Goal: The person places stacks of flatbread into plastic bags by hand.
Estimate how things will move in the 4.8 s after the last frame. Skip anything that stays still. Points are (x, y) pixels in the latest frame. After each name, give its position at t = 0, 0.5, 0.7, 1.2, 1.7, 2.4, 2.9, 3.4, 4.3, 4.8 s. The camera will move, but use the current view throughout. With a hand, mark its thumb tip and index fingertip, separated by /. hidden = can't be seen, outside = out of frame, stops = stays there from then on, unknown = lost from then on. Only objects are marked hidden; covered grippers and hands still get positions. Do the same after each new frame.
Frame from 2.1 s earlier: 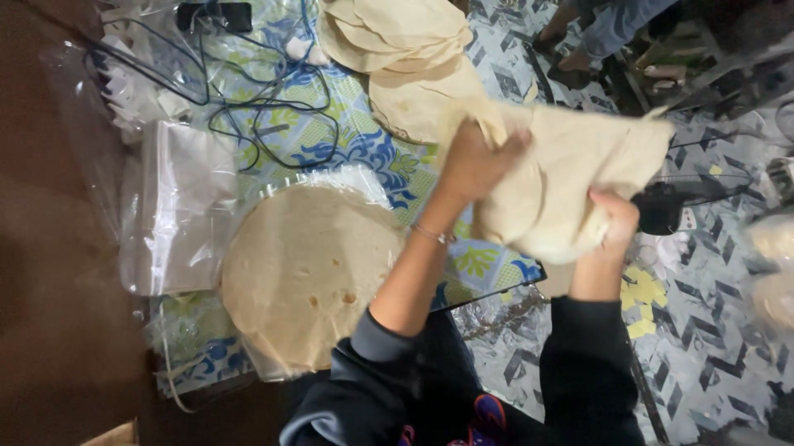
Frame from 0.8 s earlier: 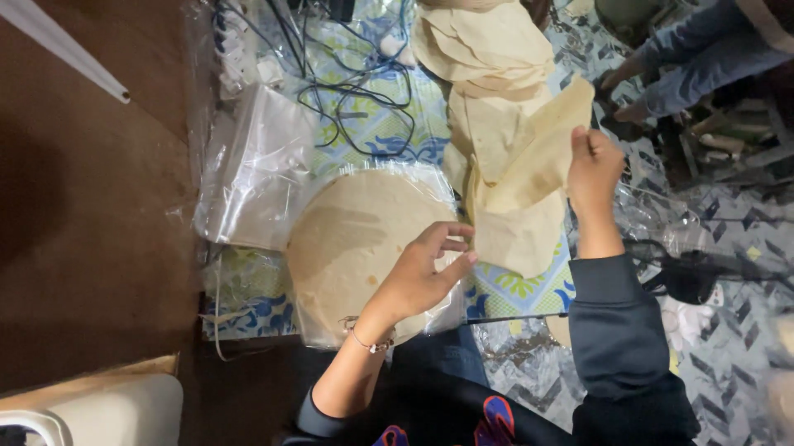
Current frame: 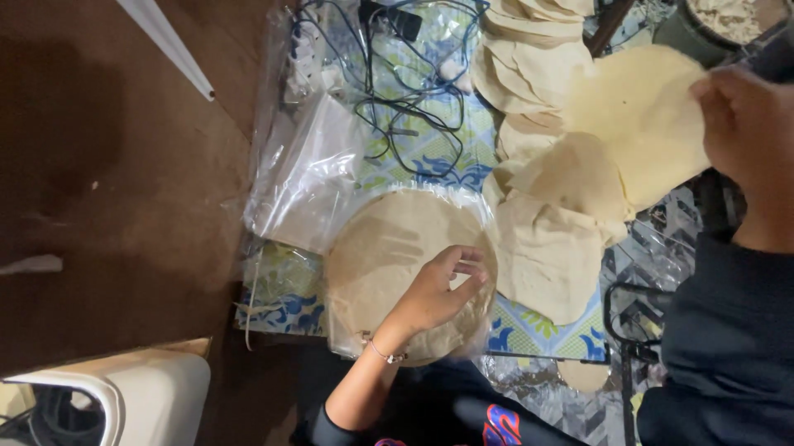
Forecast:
round flatbread: (633, 130) (666, 145) (614, 187) (655, 223) (697, 304) (424, 229) (418, 244) stops
clear plastic bag: hidden hidden hidden hidden hidden hidden hidden (315, 160) (456, 318) (446, 271)
left hand: (485, 278)/(482, 257) (530, 280)/(525, 255) (570, 252)/(538, 219) (556, 224)/(552, 208) (632, 267)/(614, 192) (341, 261)/(373, 250) (351, 295)/(368, 278) (313, 189)/(309, 172) (425, 309)/(397, 274) (376, 284)/(381, 269)
right hand: (724, 83)/(727, 87) (760, 111)/(756, 110) (688, 155)/(678, 168) (766, 225)/(748, 237) outside (512, 263)/(496, 264) (513, 271)/(489, 261) (524, 275)/(517, 265) (534, 288)/(499, 279) (552, 295)/(546, 279)

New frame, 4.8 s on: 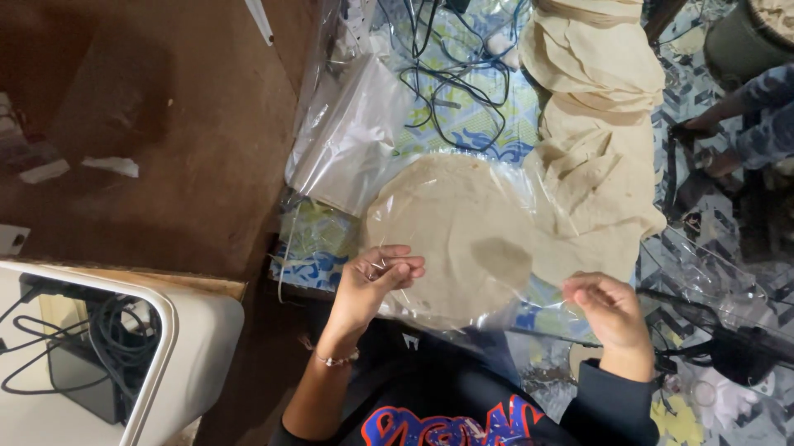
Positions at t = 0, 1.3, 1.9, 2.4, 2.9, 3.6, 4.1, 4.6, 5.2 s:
round creased flatbread: (583, 173) (583, 173) (583, 173) (583, 173) (583, 173) (595, 181) (583, 223) (472, 252) (462, 288)
clear plastic bag: (478, 260) (443, 242) (448, 238) (447, 237) (455, 233) stops
left hand: (405, 266)/(411, 252) (378, 182)/(352, 164) (370, 271)/(355, 241) (361, 256)/(348, 233) (400, 202)/(386, 186) (314, 242)/(307, 227) (438, 263)/(448, 251) (490, 298)/(488, 287) (460, 299)/(467, 306)
right hand: (585, 295)/(580, 278) (515, 256)/(516, 270) (519, 297)/(524, 282) (533, 288)/(554, 272) (498, 206)/(510, 187) (592, 201)/(603, 199) (616, 256)/(625, 238) (501, 320)/(503, 291) (501, 315)/(495, 308)

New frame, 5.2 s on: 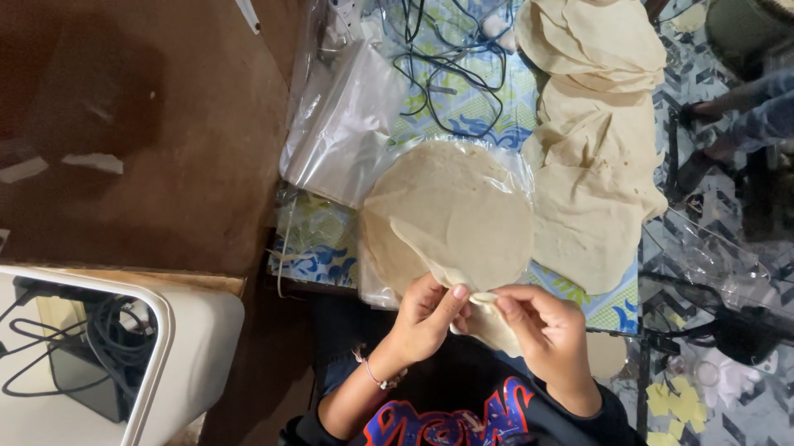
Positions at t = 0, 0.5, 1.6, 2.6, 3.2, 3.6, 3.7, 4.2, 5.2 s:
round creased flatbread: (462, 279) (474, 287) (521, 322) (455, 244) (454, 227) (453, 228) (457, 229) (465, 224) (455, 228)
left hand: (460, 290)/(468, 297) (446, 294)/(451, 317) (448, 304)/(452, 263) (396, 197)/(392, 204) (387, 211)/(365, 196) (383, 247)/(366, 225) (379, 249)/(369, 232) (382, 215)/(386, 191) (353, 183)/(353, 176)
right hand: (501, 305)/(495, 298) (538, 282)/(533, 274) (615, 283)/(612, 277) (539, 213)/(542, 215) (520, 236)/(539, 215) (517, 256)/(538, 239) (526, 254)/(537, 247) (537, 229)/(544, 233) (565, 261)/(591, 249)

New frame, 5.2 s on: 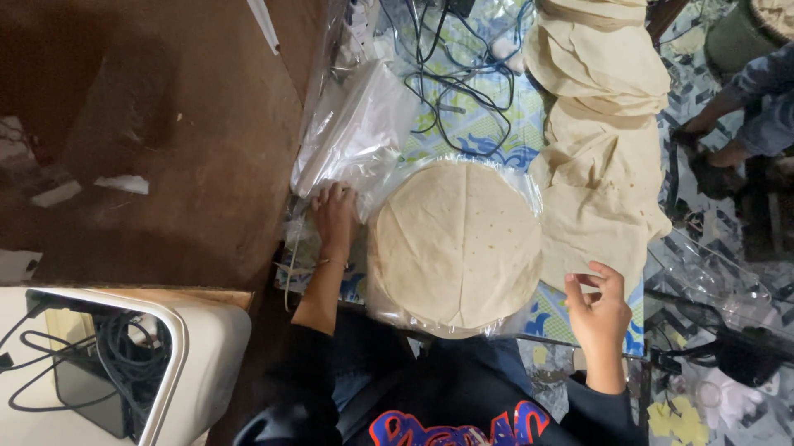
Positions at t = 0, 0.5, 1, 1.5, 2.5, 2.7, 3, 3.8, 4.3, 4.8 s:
clear plastic bag: (355, 139) (356, 139) (360, 137) (360, 139) (490, 245) (650, 221) (633, 223) (450, 256) (462, 294) (460, 247)
clear plastic bag: hidden hidden hidden hidden (460, 232) (394, 94) (334, 114) (354, 142) stops
left hand: (354, 198)/(354, 191) (372, 169)/(370, 153) (377, 149)/(368, 148) (371, 160)/(363, 155) (464, 200)/(442, 195) (336, 115)/(327, 117) (293, 154)/(308, 154) (343, 231)/(355, 231) (384, 287)/(400, 290) (385, 241)/(381, 236)
right hand: (566, 278)/(591, 266) (571, 282)/(589, 270) (598, 282)/(585, 288) (594, 293)/(578, 308) (574, 254)/(568, 249) (671, 274)/(665, 275) (667, 256)/(661, 244) (540, 165)/(528, 153) (496, 300)/(451, 308) (531, 250)/(531, 233)

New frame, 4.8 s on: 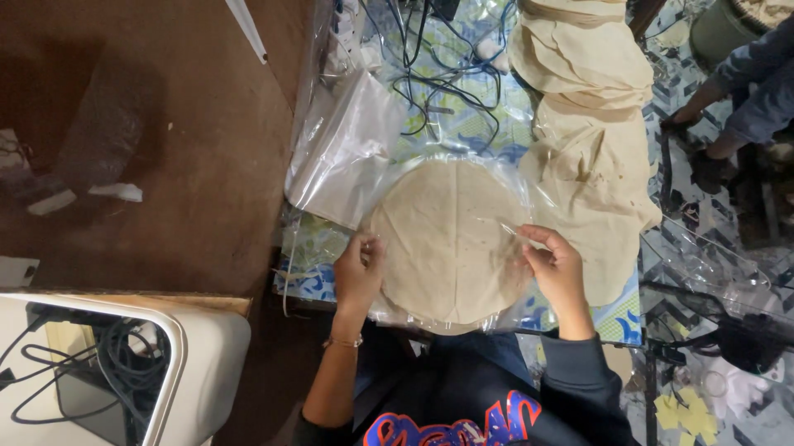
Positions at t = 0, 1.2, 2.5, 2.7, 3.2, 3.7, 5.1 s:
round flatbread: (592, 233) (592, 233) (595, 243) (622, 235) (554, 353) (463, 318) (468, 228)
clear plastic bag: (449, 244) (468, 245) (468, 245) (468, 245) (468, 245) (468, 245) hidden
left hand: (381, 243)/(377, 239) (343, 266)/(337, 248) (385, 189)/(348, 142) (407, 203)/(398, 169) (490, 352)/(496, 335) (398, 322)/(407, 287) (399, 239)/(379, 201)
right hand: (525, 246)/(525, 229) (597, 136)/(592, 134) (618, 260)/(629, 257) (671, 257)/(685, 255) (662, 389)/(646, 301) (523, 345)/(521, 296) (545, 240)/(554, 237)

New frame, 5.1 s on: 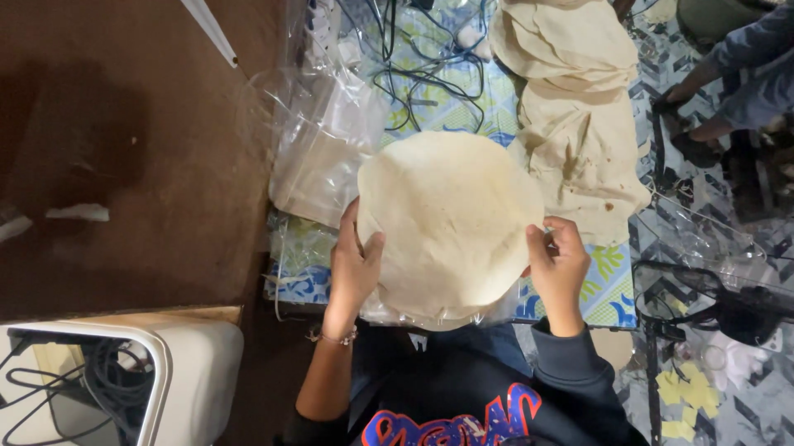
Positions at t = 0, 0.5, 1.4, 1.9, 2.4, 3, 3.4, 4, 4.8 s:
round flatbread: (448, 221) (441, 238) stops
clear plastic bag: (315, 130) (315, 130) (319, 137) (415, 139) (465, 290) (441, 237) (437, 237) (441, 244) (441, 244)
left hand: (381, 236)/(358, 198) (377, 245)/(361, 223) (339, 171)/(326, 137) (405, 175)/(404, 164) (460, 286)/(442, 261) (378, 215)/(376, 221) (360, 209)/(348, 209) (349, 254)/(330, 236) (322, 272)/(307, 258)
right hand: (527, 227)/(537, 224) (513, 232)/(530, 228) (549, 230)/(567, 205) (541, 264)/(541, 235) (529, 292)/(530, 282) (520, 241)/(530, 246) (514, 261)/(514, 259) (531, 275)/(553, 258) (558, 187)/(573, 175)

